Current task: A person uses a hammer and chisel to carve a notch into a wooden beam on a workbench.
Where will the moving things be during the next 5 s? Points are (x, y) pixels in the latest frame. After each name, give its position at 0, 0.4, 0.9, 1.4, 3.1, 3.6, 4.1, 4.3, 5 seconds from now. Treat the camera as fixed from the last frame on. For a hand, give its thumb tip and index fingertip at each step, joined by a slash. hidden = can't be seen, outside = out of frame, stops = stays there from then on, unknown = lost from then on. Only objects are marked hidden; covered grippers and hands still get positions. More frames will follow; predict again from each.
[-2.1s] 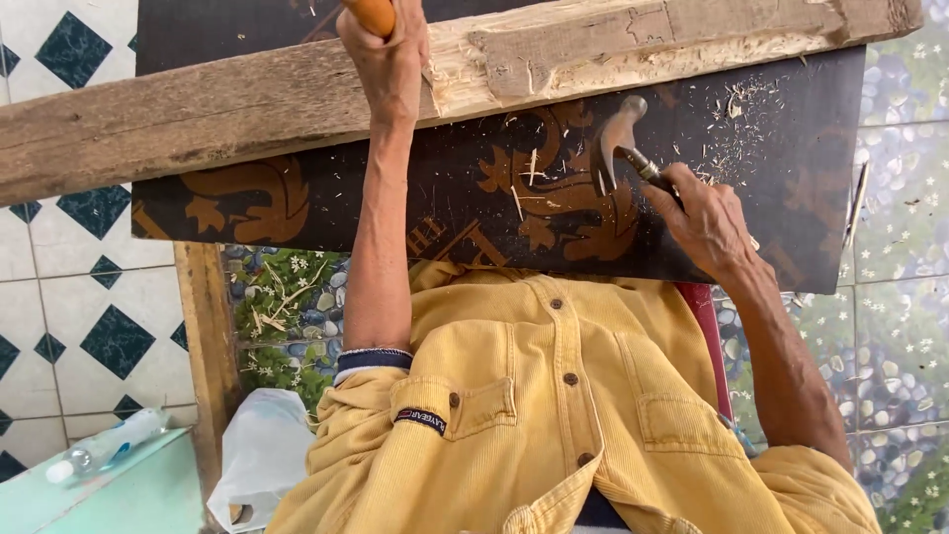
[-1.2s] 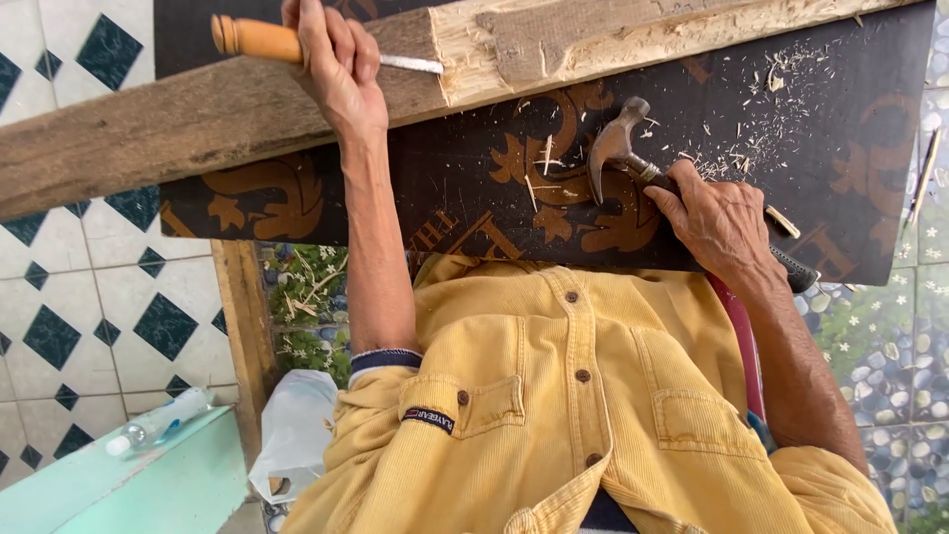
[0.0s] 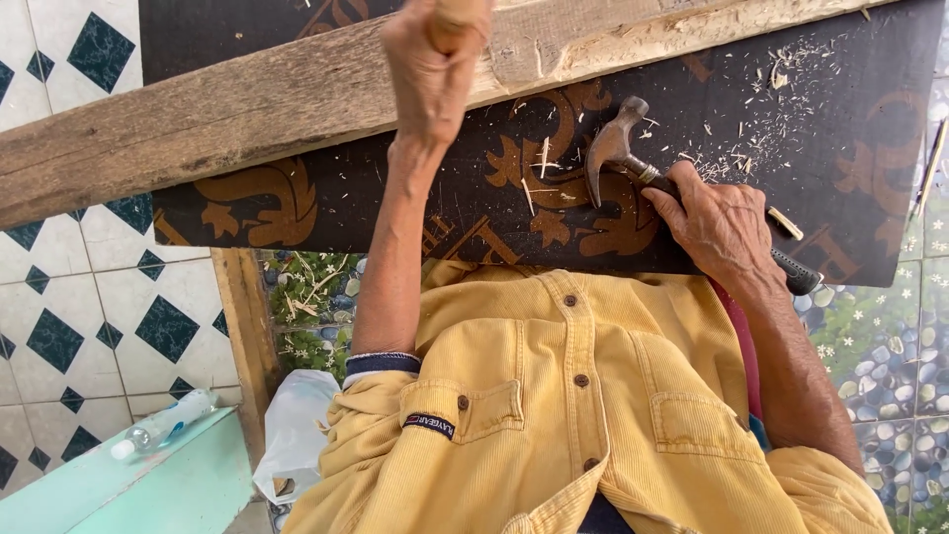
chisel with orange wooden handle: (445, 37) (353, 27) (351, 36) hidden (348, 25) (351, 29) (351, 31) (355, 28) (357, 25)
claw hammer with black grip: (697, 205) (700, 212) (675, 188) stops
left hand: (463, 20)/(460, 44) (384, 4)/outside (392, 21)/outside unknown
right hand: (650, 193)/(685, 195) (651, 199)/(668, 186) (533, 127)/(544, 114) (453, 75)/(469, 69) (491, 232)/(494, 255) unknown

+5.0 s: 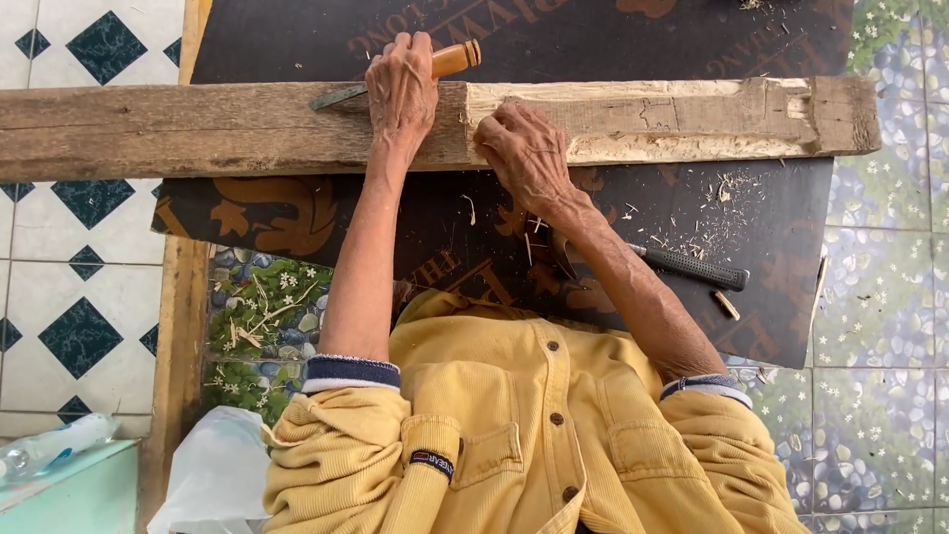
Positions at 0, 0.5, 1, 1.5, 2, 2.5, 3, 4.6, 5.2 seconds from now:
left hand: (425, 70)/(422, 56) (429, 68)/(425, 54) (430, 69)/(424, 52) (430, 67)/(424, 50) (430, 69)/(424, 52) (428, 68)/(422, 54) (433, 69)/(422, 52) (432, 67)/(421, 30) (436, 67)/(422, 50)
right hand: (478, 141)/(486, 140) (491, 122)/(475, 127) (487, 120)/(492, 116) (492, 104)/(495, 107) (498, 119)/(501, 118) (524, 128)/(502, 117) (520, 156)/(498, 156) (498, 140)/(498, 134) (492, 140)/(497, 136)

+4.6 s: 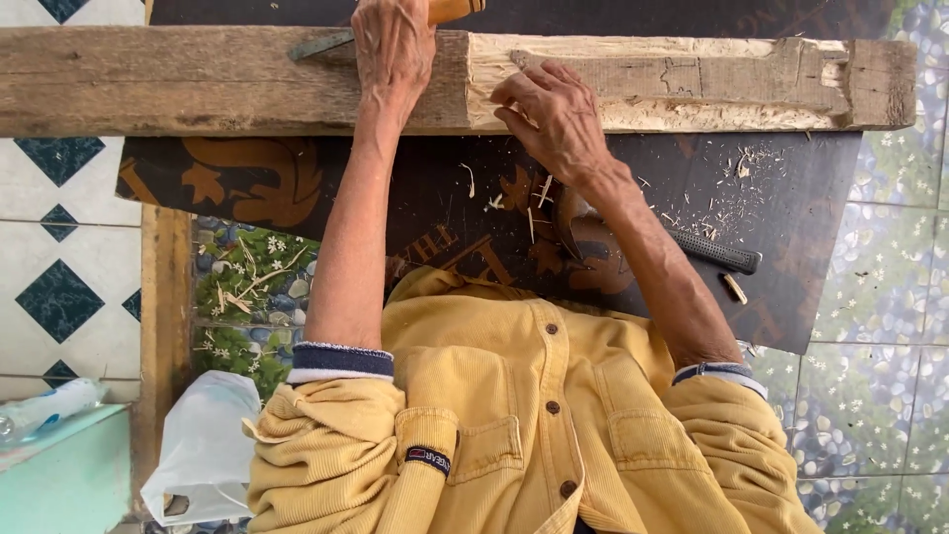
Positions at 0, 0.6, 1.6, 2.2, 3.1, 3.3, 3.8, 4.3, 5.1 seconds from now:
left hand: (428, 16)/outside (432, 17)/outside (430, 16)/outside (424, 25)/(418, 0) (429, 20)/outside (424, 17)/(412, 6) (424, 22)/outside (426, 19)/outside (426, 25)/(413, 15)
right hand: (501, 106)/(501, 99) (494, 105)/(499, 101) (563, 109)/(528, 94) (487, 98)/(494, 87) (548, 63)/(549, 65) (538, 90)/(539, 84) (510, 67)/(511, 64) (496, 80)/(503, 80) (543, 24)/outside

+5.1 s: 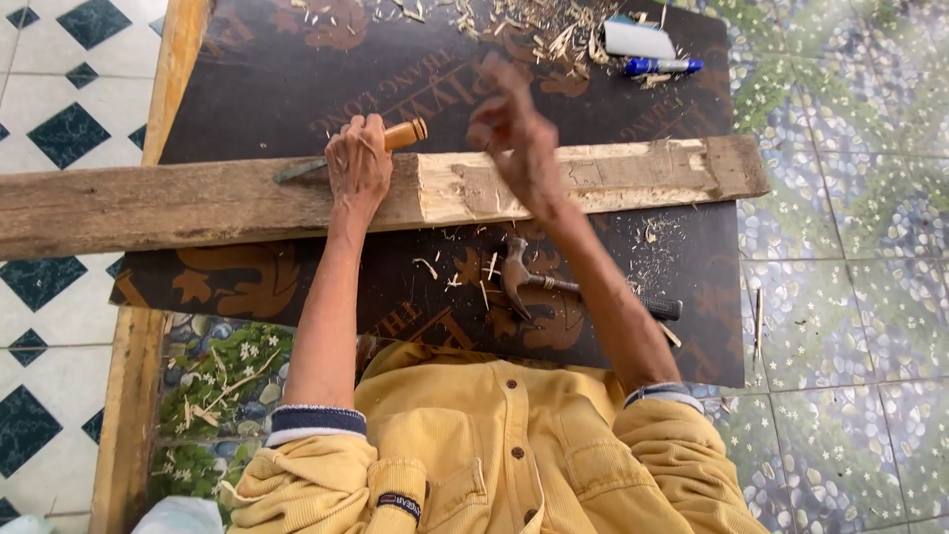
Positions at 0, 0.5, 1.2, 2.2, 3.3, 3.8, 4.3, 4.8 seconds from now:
left hand: (387, 143)/(376, 137) (390, 144)/(380, 137) (387, 145)/(377, 135) (376, 125)/(373, 128) (378, 144)/(373, 137) stops
right hand: (471, 135)/(475, 119) (495, 190)/(496, 174) (571, 278)/(566, 257) (571, 298)/(569, 274) (622, 297)/(734, 241) (567, 297)/(575, 256) (571, 296)/(570, 269) (571, 295)/(571, 268)

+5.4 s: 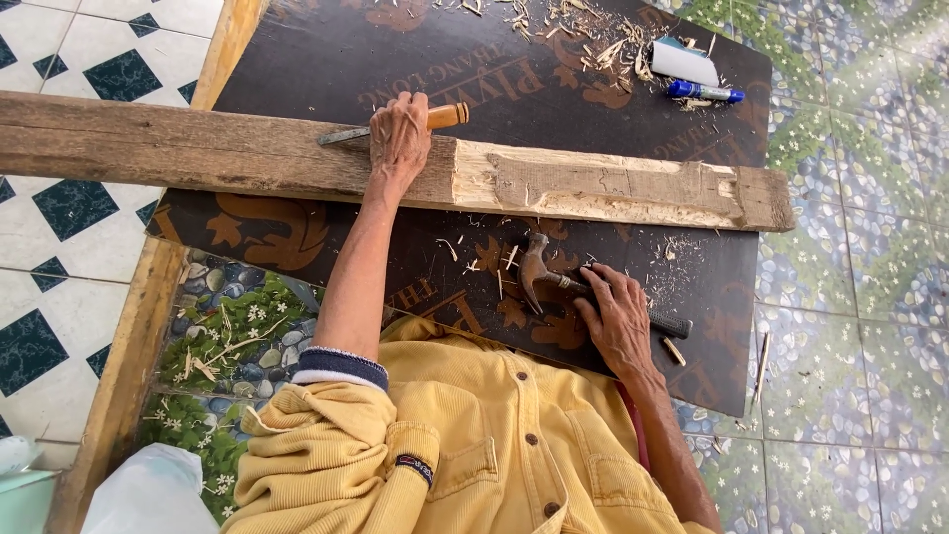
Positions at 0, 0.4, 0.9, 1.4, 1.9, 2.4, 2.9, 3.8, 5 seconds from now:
right hand: (577, 304)/(590, 265) (589, 300)/(614, 259) (578, 298)/(584, 272) (581, 295)/(585, 268) (581, 294)/(586, 267) (580, 293)/(585, 266) (616, 293)/(632, 264) (578, 295)/(581, 274) (576, 294)/(580, 272)

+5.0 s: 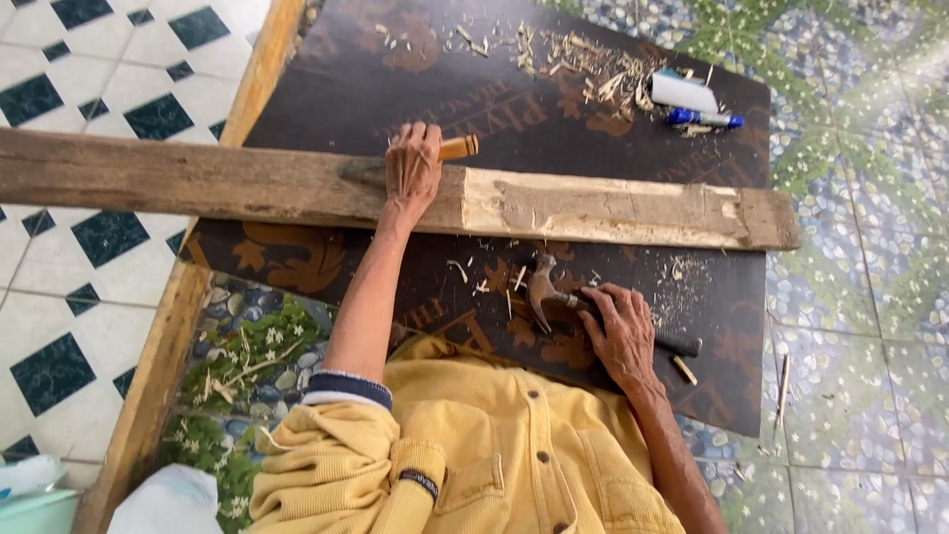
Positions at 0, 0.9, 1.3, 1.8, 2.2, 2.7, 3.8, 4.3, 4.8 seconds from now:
chisel with orange wooden handle: (409, 157) (424, 156) (459, 125) (499, 141) (452, 169) (429, 180) (379, 173) (417, 190) (417, 197)
left hand: (437, 153)/(432, 146) (473, 147)/(456, 131) (490, 105)/(496, 96) (536, 130)/(536, 125) (504, 185)/(490, 170) (469, 186)/(461, 171) (442, 180)/(418, 159) (480, 207)/(453, 175) (401, 178)/(383, 149)

